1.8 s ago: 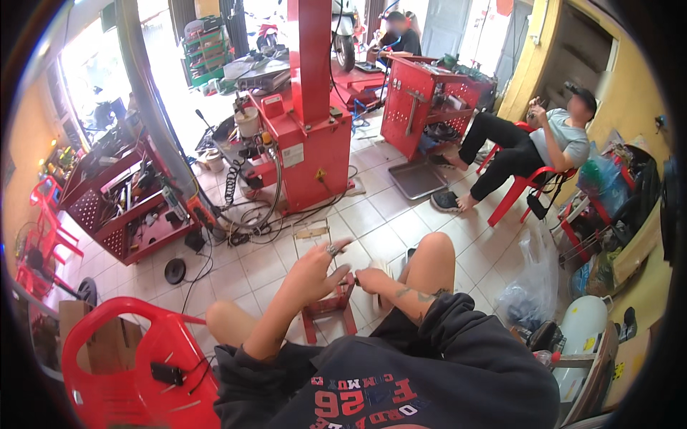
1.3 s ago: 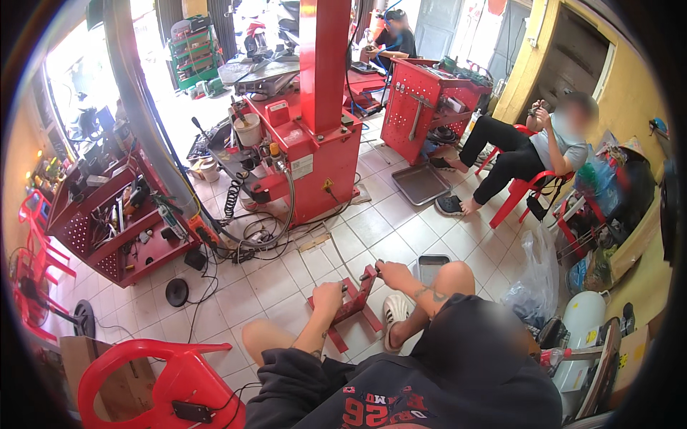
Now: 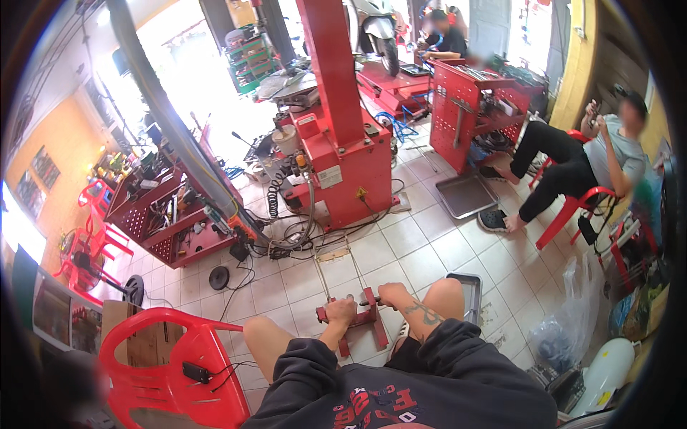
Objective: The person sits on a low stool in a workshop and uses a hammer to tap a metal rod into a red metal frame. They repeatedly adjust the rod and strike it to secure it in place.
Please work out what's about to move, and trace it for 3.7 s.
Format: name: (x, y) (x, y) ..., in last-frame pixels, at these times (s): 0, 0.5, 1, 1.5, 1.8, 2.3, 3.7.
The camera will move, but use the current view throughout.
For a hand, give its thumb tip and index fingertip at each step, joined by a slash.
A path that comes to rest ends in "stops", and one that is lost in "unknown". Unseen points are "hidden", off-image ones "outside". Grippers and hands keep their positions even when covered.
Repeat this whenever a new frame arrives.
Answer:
red metal truing stand: (360, 319) (349, 322) (347, 321) (345, 310) (347, 308) (351, 306) (342, 309)
left hand: (354, 304)/(348, 305) (331, 316)/(326, 293) (326, 316)/(326, 305) (321, 308)/(317, 295) (322, 307)/(314, 295) (324, 310)/(317, 298) (328, 304)/(320, 294)
right hand: (380, 302)/(390, 301) (383, 305)/(389, 289) (387, 304)/(395, 295) (382, 305)/(393, 299) (383, 303)/(391, 299) (387, 293)/(389, 285) (369, 299)/(374, 286)

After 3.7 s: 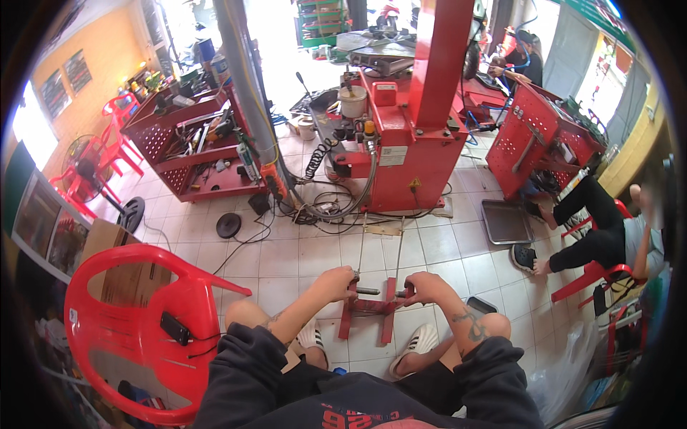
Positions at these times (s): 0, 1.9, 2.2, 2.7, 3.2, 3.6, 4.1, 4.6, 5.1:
left hand: (355, 297)/(348, 283) (354, 285)/(347, 262) (356, 283)/(353, 256) (356, 284)/(341, 251) (353, 285)/(339, 255) (355, 284)/(347, 249) (356, 284)/(342, 257) (354, 288)/(340, 263) (352, 285)/(338, 257)
right hand: (403, 304)/(411, 290) (412, 291)/(420, 277) stops

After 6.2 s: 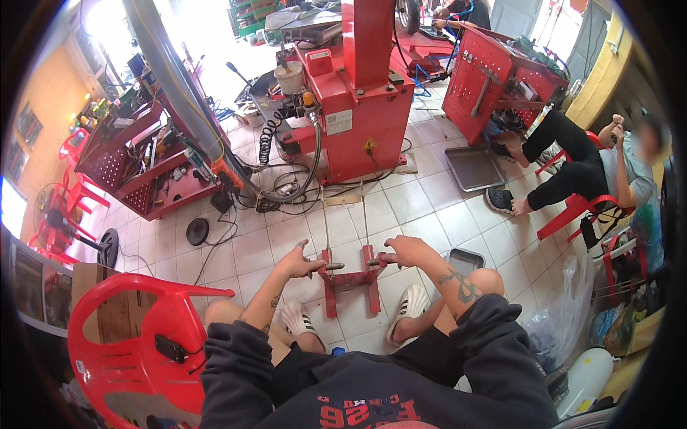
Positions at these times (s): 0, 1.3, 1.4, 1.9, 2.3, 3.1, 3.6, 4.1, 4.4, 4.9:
left hand: (322, 265)/(303, 244) (326, 264)/(306, 247) (326, 263)/(306, 246) (308, 247)/(296, 242) (312, 250)/(304, 265) (315, 253)/(305, 259) (308, 242)/(308, 260) (311, 249)/(301, 251) (306, 238)/(290, 234) (303, 241)/(295, 249)

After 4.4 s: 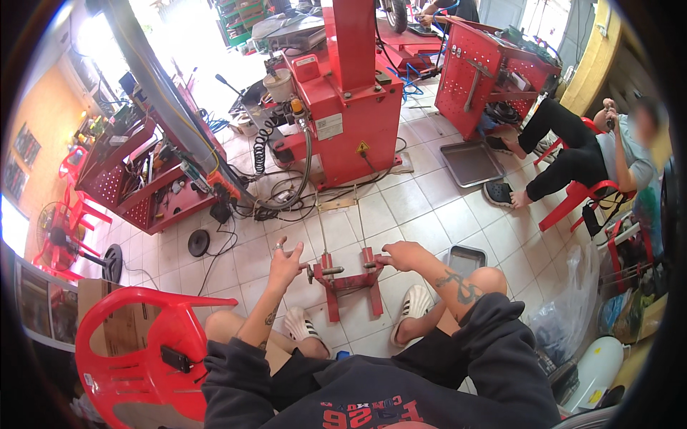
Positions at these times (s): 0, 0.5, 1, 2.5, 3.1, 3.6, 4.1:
red metal truing stand: (351, 282) (348, 283) (349, 284) (346, 282) (344, 284) (327, 289) (327, 289)
left hand: (302, 245)/(288, 242) (300, 248)/(293, 256) (298, 244)/(292, 250) (300, 237)/(299, 245) (301, 238)/(298, 246) (317, 257)/(311, 276) (316, 258)/(307, 279)
right hand: (378, 260)/(387, 251) (378, 260)/(388, 256) (378, 260)/(389, 256) (380, 257)/(386, 251) (379, 259)/(386, 251) (365, 277)/(352, 254) (332, 397)/outside

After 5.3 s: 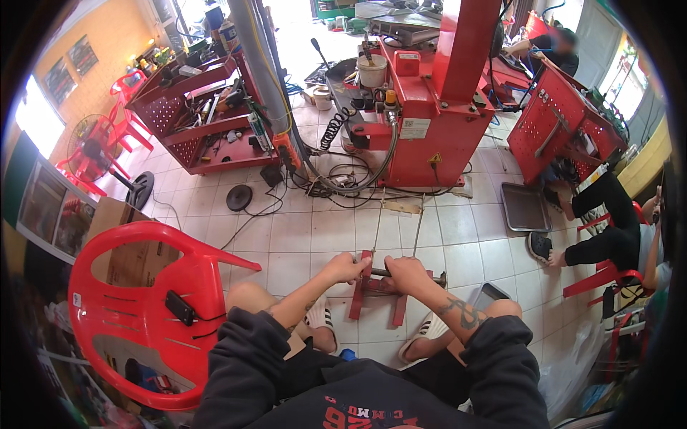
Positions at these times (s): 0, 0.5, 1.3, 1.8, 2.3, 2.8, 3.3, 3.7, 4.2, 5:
left hand: (369, 259)/(355, 276) (365, 254)/(353, 277) (363, 250)/(360, 271) (368, 250)/(359, 252) (369, 259)/(347, 246) (361, 255)/(346, 251) (364, 257)/(346, 240) (352, 254)/(340, 247) (351, 248)/(338, 246) (352, 248)/(339, 244)
right hand: (388, 280)/(392, 267) (389, 281)/(392, 271) (402, 281)/(405, 265) unknown

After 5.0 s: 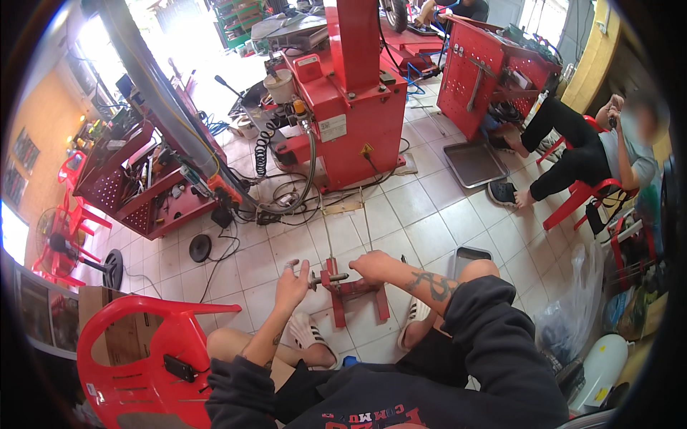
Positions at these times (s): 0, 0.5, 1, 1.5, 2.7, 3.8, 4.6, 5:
right hand: (360, 284)/(357, 269) (359, 285)/(356, 269) (361, 284)/(358, 270) (359, 284)/(357, 268) (360, 284)/(361, 268) (345, 280)/(352, 275) stops

